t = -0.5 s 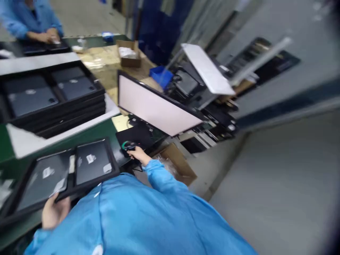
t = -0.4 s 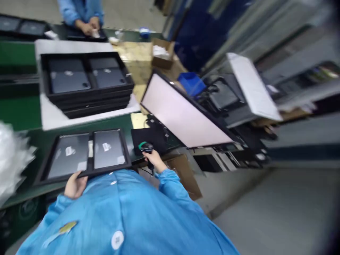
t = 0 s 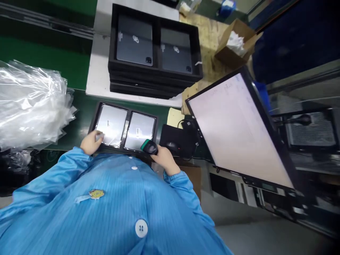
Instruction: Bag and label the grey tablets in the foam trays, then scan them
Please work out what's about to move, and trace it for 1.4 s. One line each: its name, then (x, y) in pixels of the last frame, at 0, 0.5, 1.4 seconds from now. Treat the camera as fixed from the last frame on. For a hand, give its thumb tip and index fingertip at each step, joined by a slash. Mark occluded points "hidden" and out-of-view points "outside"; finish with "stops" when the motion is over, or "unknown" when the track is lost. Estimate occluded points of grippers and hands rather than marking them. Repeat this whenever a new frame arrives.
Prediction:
black and green barcode scanner: (150, 147) (113, 125) (173, 130)
left hand: (105, 138)/(103, 135) (97, 127)/(97, 119) (97, 124)/(95, 116)
right hand: (152, 154)/(152, 150) (119, 128)/(119, 124) (166, 133)/(169, 132)

